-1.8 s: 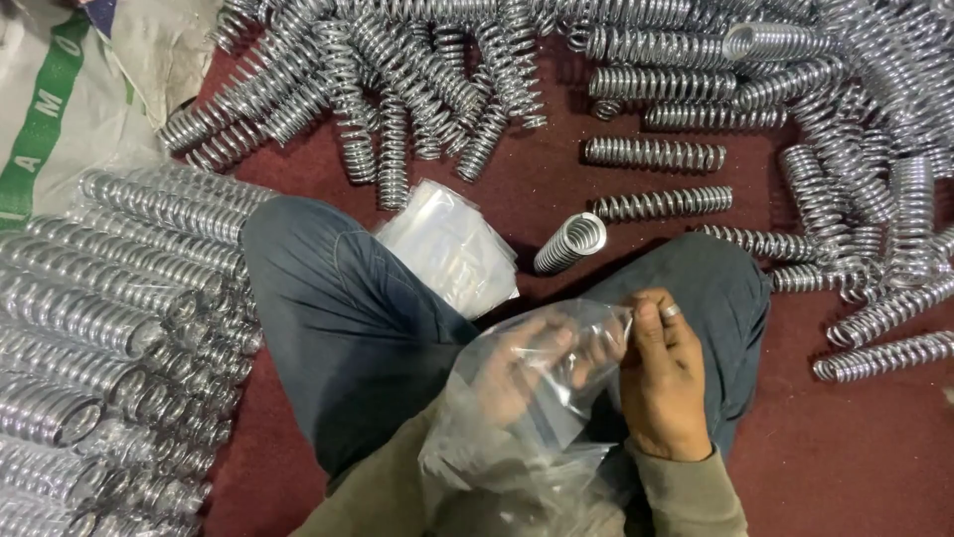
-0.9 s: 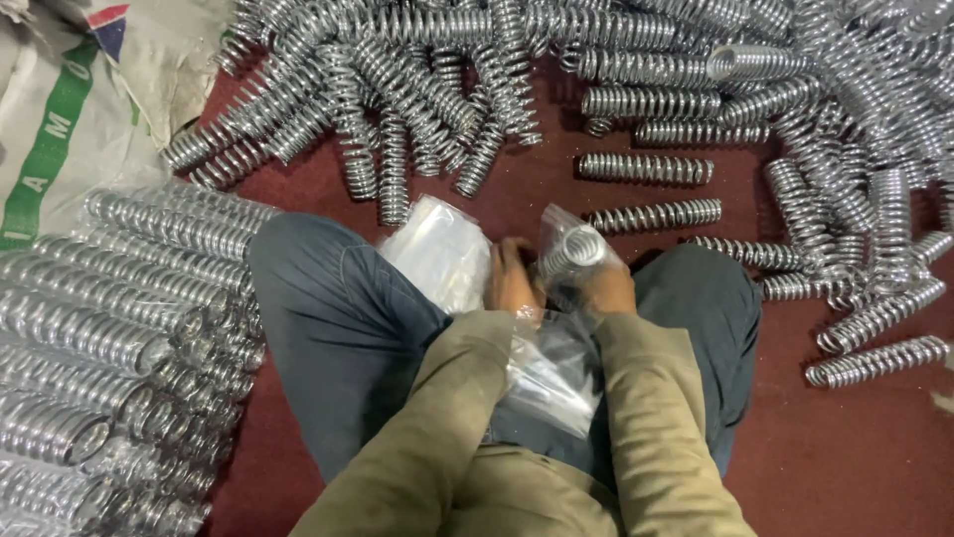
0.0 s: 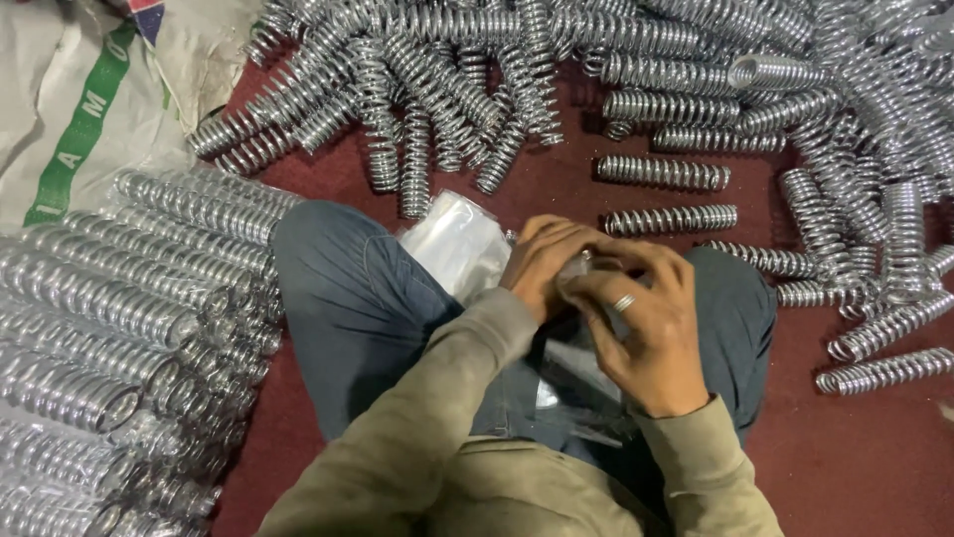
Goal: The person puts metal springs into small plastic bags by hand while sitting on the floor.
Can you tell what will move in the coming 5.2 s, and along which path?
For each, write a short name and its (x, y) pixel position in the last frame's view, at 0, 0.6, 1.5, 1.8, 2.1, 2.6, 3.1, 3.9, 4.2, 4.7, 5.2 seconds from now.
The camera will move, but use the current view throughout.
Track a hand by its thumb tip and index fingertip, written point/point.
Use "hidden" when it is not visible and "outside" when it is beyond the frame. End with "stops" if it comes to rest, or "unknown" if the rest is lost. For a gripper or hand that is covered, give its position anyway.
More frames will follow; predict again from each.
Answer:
metal coil spring: (581, 277) (534, 260) hidden hidden hidden hidden hidden hidden hidden hidden hidden
clear plastic bag: (581, 277) (540, 259) hidden hidden hidden hidden hidden hidden hidden hidden hidden
metal coil spring: (669, 219) (669, 219) (651, 190) (572, 245) (563, 243) (569, 240) (569, 240) (576, 246) (571, 222) (584, 287) (564, 280)
clear plastic bag: (574, 391) (574, 391) (574, 391) (574, 391) (583, 364) (591, 377) (597, 381) (567, 239) (574, 201) (587, 287) (568, 278)
left hand: (603, 265)/(614, 237) (509, 280)/(486, 268) (144, 368)/(54, 367) (260, 339)/(244, 330) (543, 316)/(533, 299) (563, 325)/(561, 320) (589, 324)/(589, 320) (533, 269)/(528, 221) (568, 260)/(550, 233) (608, 281)/(622, 248) (544, 314)/(514, 277)
right hand: (575, 295)/(574, 287) (583, 296)/(550, 250) (647, 194)/(671, 162) (567, 251)/(581, 205) (548, 255)/(579, 182) (592, 302)/(598, 291) (670, 306)/(667, 307) (581, 249)/(591, 236) (559, 284)/(571, 245) (585, 305)/(574, 306) (611, 308)/(593, 271)

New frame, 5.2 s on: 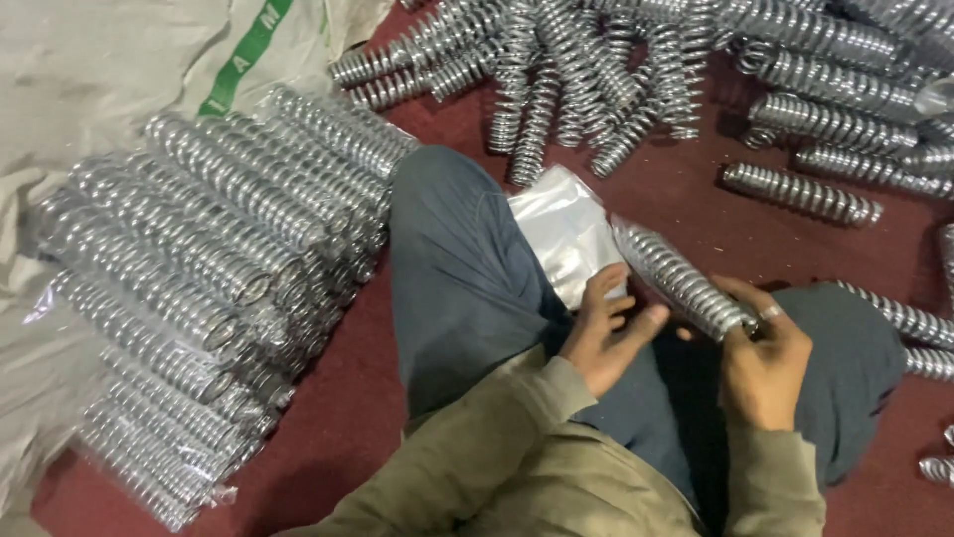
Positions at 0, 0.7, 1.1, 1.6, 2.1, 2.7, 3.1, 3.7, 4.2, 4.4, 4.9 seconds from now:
metal coil spring: (683, 283) (218, 172) hidden hidden hidden hidden hidden hidden hidden hidden hidden
clear plastic bag: (683, 283) (218, 172) hidden hidden hidden hidden hidden hidden hidden hidden hidden
metal coil spring: (801, 194) (801, 199) (760, 247) (695, 242) (569, 229) (688, 241) (688, 241) (688, 241) (688, 241) (670, 249) (679, 252)
clear plastic bag: hidden hidden hidden (567, 236) (559, 226) (693, 341) (672, 345) (670, 383) (678, 319) (623, 255) (685, 232)
left hand: (656, 312)/(622, 269) (251, 216)/(271, 168) (530, 207)/(520, 202) (525, 196)/(531, 200) (560, 185)/(554, 182) (723, 296)/(724, 298) (705, 309)/(682, 290) (680, 323)/(687, 315) (698, 211)/(696, 225) (629, 266)/(609, 249) (650, 271)/(648, 235)
right hand: (725, 324)/(714, 282) (731, 229)/(772, 172) (718, 259)/(721, 221) (722, 262)/(737, 219) (563, 258)/(576, 208) (752, 229)/(766, 206) (731, 360)/(702, 310) (779, 343)/(766, 344) (742, 227)/(736, 225) (669, 246)/(663, 244) (660, 282)/(676, 249)

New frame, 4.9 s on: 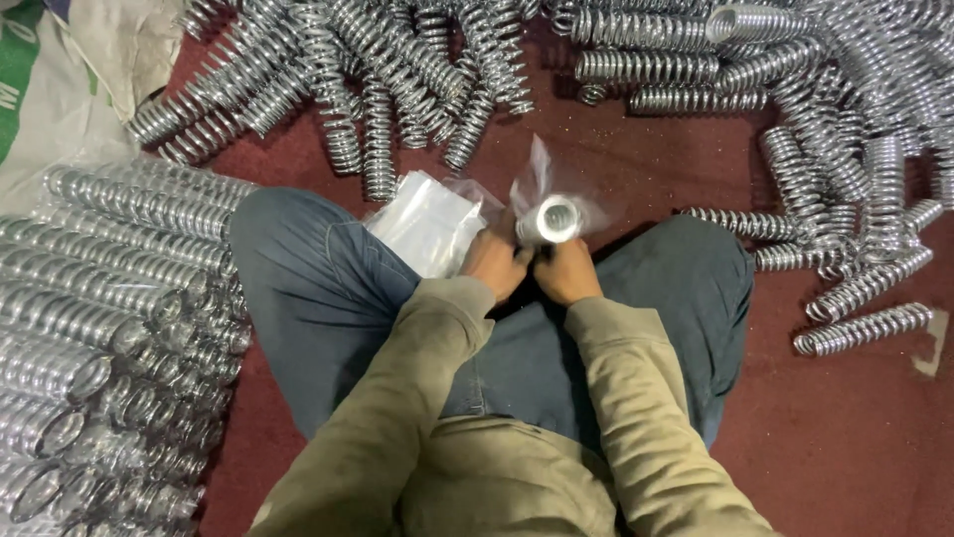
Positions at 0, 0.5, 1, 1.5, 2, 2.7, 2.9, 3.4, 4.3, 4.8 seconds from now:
metal coil spring: (549, 224) (560, 264) (551, 269) outside outside hidden hidden hidden hidden hidden
clear plastic bag: (552, 201) (562, 263) (553, 268) outside outside hidden hidden hidden hidden hidden
bunch of metal springs: hidden hidden hidden hidden hidden (495, 39) (495, 39) (487, 41) (512, 79) hidden
bunch of metal springs: hidden hidden hidden hidden (310, 119) (333, 78) (346, 92) (373, 113) (385, 112) (385, 95)
left hand: (528, 249)/(517, 215) (566, 274)/(581, 224) (558, 333)/(513, 266) (117, 369)/outside outside (365, 104)/(304, 113) (378, 120)/(345, 141) (410, 154)/(384, 157) (419, 140)/(401, 152) (409, 109)/(383, 151)
right hand: (540, 258)/(547, 222) (564, 285)/(554, 291) (597, 284)/(581, 255) (432, 431)/(412, 395) (470, 384)/(452, 355) (471, 243)/(462, 205) (413, 122)/(426, 49) (479, 78)/outside (477, 107)/(515, 101) outside

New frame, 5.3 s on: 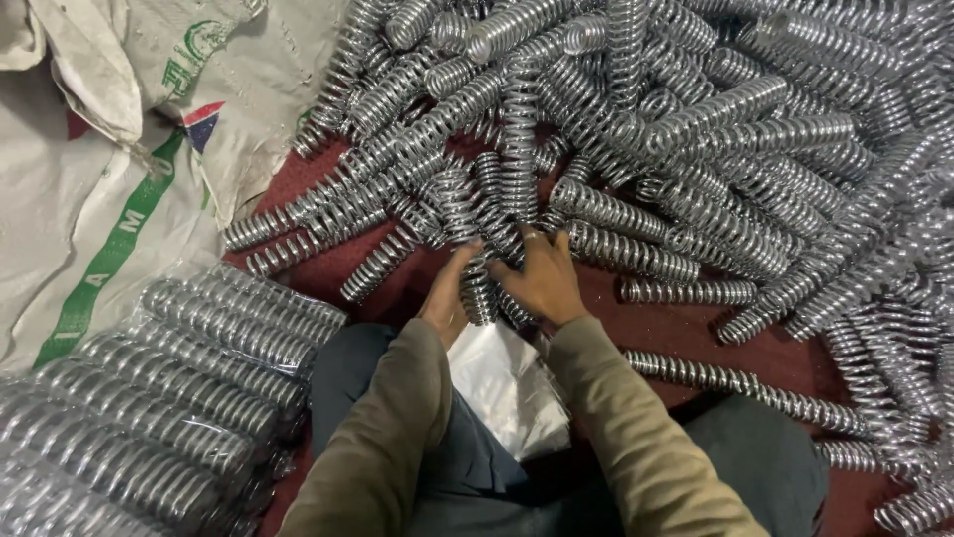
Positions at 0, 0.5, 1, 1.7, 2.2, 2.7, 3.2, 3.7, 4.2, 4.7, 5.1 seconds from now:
bunch of metal springs: (480, 261) (478, 279) (746, 4) hidden hidden hidden hidden hidden hidden hidden hidden
metal coil spring: (686, 292) (686, 292) (686, 292) (569, 294) hidden hidden hidden hidden hidden hidden hidden
bunch of metal springs: hidden hidden hidden (502, 152) (543, 155) hidden hidden hidden hidden hidden hidden
metal coil spring: (686, 371) (686, 371) (686, 371) (686, 371) (686, 371) (711, 370) (646, 386) hidden hidden hidden hidden
metal coil spring: hidden hidden hidden (615, 218) (615, 218) (661, 271) (617, 270) hidden hidden hidden hidden
bunch of metal springs: hidden hidden hidden hidden (678, 291) (678, 291) (678, 291) (678, 291) (686, 290) (606, 327) hidden
metal coil spring: hidden hidden hidden hidden hidden hidden (753, 389) (753, 389) (672, 390) (819, 463) hidden
left hand: (483, 235)/(498, 256) (467, 259)/(478, 269) outside (525, 188)/(473, 170) (561, 167)/(549, 165) (625, 211)/(589, 130) (587, 281)/(543, 241) (928, 115)/(851, 31) (655, 350)/(670, 277) (628, 368)/(636, 369) outside/(941, 100)
right hand: (487, 266)/(520, 231) (473, 304)/(494, 255) (850, 291)/(907, 231) (595, 311)/(570, 266) (776, 168)/(826, 104) (654, 361)/(672, 323) (649, 384)/(626, 383) outside (682, 394)/(667, 373) (780, 423)/(763, 407) outside

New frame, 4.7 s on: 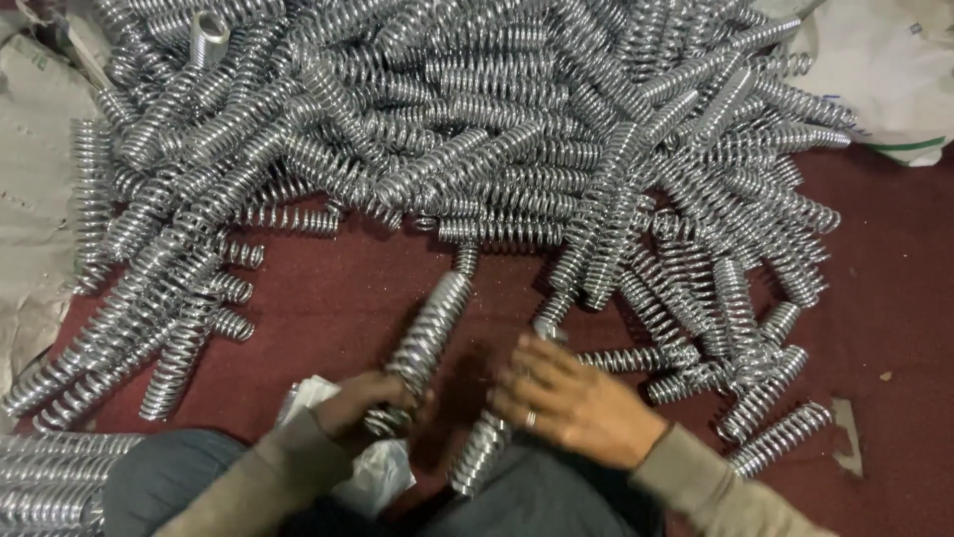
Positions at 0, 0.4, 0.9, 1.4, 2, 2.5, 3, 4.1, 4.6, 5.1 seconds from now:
bunch of metal springs: (599, 224) (599, 224) (614, 216) (573, 182) hidden hidden hidden hidden hidden hidden
bunch of metal springs: hidden hidden (685, 284) (642, 258) hidden hidden hidden hidden hidden hidden
bunch of metal springs: hidden hidden hidden hidden (457, 169) (437, 257) hidden hidden hidden hidden
bunch of metal springs: hidden hidden hidden hidden (620, 280) (633, 302) hidden hidden hidden hidden
bunch of metal springs: hidden hidden hidden hidden hidden hidden (542, 259) (570, 299) (459, 215) hidden
left hand: (411, 384)/(429, 381) (553, 151)/(514, 98) (622, 290)/(558, 233) (584, 224)/(553, 206) (481, 205)/(462, 144) (464, 273)/(464, 274) unknown
right hand: (516, 390)/(490, 382) (648, 235)/(648, 176) (650, 338)/(674, 262) (605, 259)/(632, 238) (562, 302)/(647, 271) (604, 296)/(669, 277) (634, 94)/(696, 85) (565, 298)/(556, 305) (454, 255)/(517, 216) (546, 235)/(532, 185)

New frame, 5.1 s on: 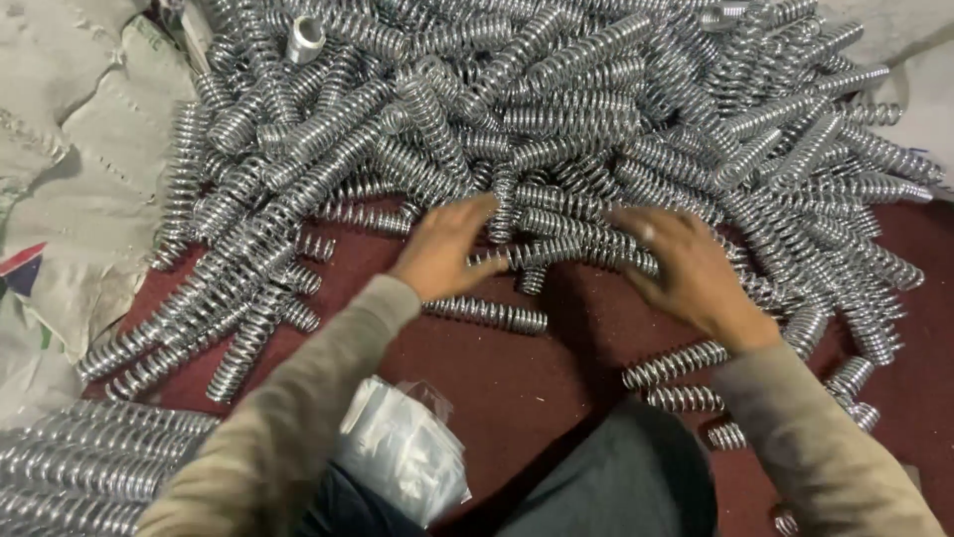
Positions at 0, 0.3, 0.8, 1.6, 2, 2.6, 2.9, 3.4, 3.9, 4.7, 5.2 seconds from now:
bunch of metal springs: (489, 313) (482, 312) (488, 332) hidden hidden hidden hidden hidden hidden hidden hidden
bunch of metal springs: hidden hidden (250, 344) (245, 329) (252, 303) (437, 430) (427, 411) hidden hidden hidden hidden
bunch of metal springs: hidden hidden (590, 252) (572, 254) (565, 285) (533, 341) (460, 356) hidden hidden hidden hidden
metal coil spring: hidden hidden hidden hidden hidden (522, 236) (522, 236) (522, 236) (533, 245) (485, 456) hidden
bunch of metal springs: hidden hidden hidden hidden hidden (150, 340) (150, 340) (149, 344) (149, 347) (181, 319) hidden
left hand: (504, 251)/(494, 188) (498, 332)/(497, 260) (483, 346)/(504, 301) (305, 322)/(221, 285) (275, 347)/(236, 282) (470, 433)/(460, 407) (446, 386)/(465, 369) outside (205, 357)/(188, 304) (157, 327)/(195, 275) unknown
right hand: (634, 275)/(623, 222) (705, 431)/(668, 351) (690, 408)/(656, 352) (575, 297)/(596, 230) (583, 312)/(593, 238) (529, 375)/(559, 332) (450, 397)/(486, 336) (553, 206)/(557, 181) (521, 267)/(555, 247) (484, 457)/(485, 433) (453, 217)/(457, 181)

